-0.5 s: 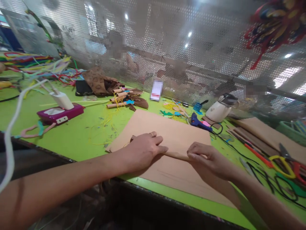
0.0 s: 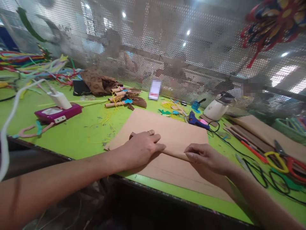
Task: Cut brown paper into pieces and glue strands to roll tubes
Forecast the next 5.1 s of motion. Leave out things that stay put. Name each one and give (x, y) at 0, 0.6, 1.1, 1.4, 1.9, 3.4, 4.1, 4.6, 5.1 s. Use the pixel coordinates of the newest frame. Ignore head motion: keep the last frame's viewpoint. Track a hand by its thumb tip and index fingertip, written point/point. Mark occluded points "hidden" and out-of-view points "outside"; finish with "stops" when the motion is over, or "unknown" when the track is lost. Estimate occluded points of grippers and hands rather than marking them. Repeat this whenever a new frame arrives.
rolled brown paper tube: (166, 151) (166, 152) (165, 150) (162, 150) (161, 149) (164, 146) stops
left hand: (161, 151)/(161, 151) (160, 151)/(160, 151) (161, 150)/(159, 151) (159, 148)/(156, 150) (159, 147)/(155, 149) (160, 146)/(156, 147) (158, 144)/(156, 145) (159, 143)/(160, 142) (159, 144)/(155, 146)
right hand: (187, 155)/(190, 161) (190, 162)/(186, 165) (178, 161)/(175, 161) (180, 156)/(176, 159) (179, 156)/(177, 161) (184, 149)/(181, 155) (184, 153)/(182, 153) (184, 152)/(182, 156) (187, 151)/(187, 150)

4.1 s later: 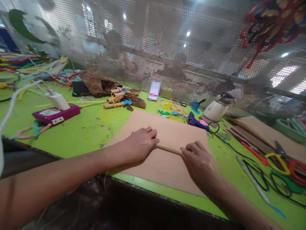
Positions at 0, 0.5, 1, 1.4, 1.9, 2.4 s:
right hand: (183, 154)/(180, 155) (182, 154)/(181, 158) (186, 153)/(186, 152) (185, 154)/(184, 155) (185, 151)/(187, 154) (185, 148)/(188, 154)

